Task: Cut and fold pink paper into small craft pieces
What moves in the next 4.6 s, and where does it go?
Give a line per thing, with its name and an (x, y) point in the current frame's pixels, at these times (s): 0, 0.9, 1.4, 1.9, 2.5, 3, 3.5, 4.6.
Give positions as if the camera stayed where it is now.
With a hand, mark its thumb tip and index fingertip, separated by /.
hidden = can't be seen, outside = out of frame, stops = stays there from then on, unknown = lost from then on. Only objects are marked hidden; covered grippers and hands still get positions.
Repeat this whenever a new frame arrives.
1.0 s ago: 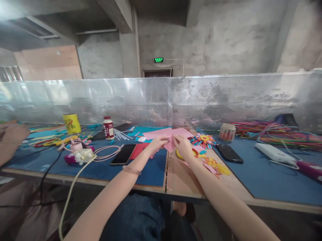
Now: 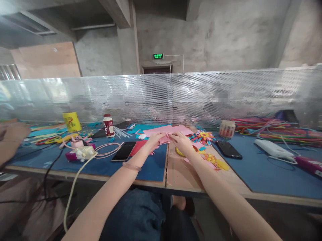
small pink paper piece: (165, 139) (166, 138) (169, 140) (168, 138) (166, 134) (167, 134) (168, 136) (168, 134)
left hand: (164, 132)/(165, 131) (167, 134)/(166, 134) (167, 137)/(167, 137) (167, 134)/(168, 135) (168, 134)/(171, 135) stops
right hand: (171, 139)/(167, 136) (170, 139)/(169, 140) (174, 136)/(173, 135) (175, 135)/(174, 135) (172, 136)/(168, 134) (174, 134)/(171, 133) (172, 136)/(169, 136) (171, 136)/(169, 135)

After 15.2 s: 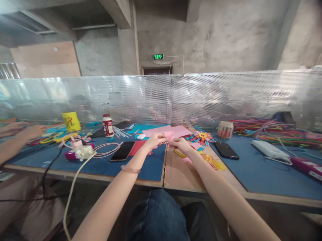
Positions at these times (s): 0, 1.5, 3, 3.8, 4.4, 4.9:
left hand: (168, 140)/(167, 141) (171, 145)/(172, 139) (166, 135)/(166, 136) stops
right hand: (168, 143)/(169, 145) (172, 137)/(176, 140) (169, 138)/(168, 140) (171, 141)/(169, 141) (168, 140)/(168, 142) (169, 137)/(168, 139)

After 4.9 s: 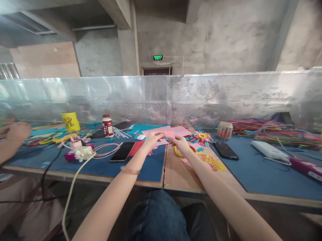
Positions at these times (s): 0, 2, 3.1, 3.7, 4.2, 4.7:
small pink paper piece: (169, 135) (166, 151) (169, 138) (166, 137) (163, 134) (161, 132)
yellow and red handled scissors: (177, 150) (177, 150) (177, 150) (177, 150) (179, 147) (180, 133)
left hand: (165, 134)/(166, 135) (165, 153)/(165, 152) (167, 139)/(166, 141) (165, 135)/(166, 134) (163, 135)/(163, 132) (161, 133)/(159, 133)
right hand: (169, 138)/(168, 139) (169, 151)/(167, 149) (170, 138)/(169, 137) (171, 141)/(168, 137) (178, 147)/(180, 147) (177, 135)/(180, 137)

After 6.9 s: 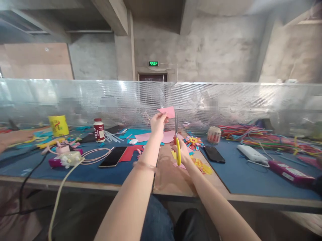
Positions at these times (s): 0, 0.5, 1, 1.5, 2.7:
small pink paper piece: (168, 112) (172, 116) (171, 120) stops
left hand: (167, 112)/(166, 113) (170, 117)/(168, 118) (171, 122)/(170, 121) (172, 124)/(171, 123) (170, 125)/(170, 123)

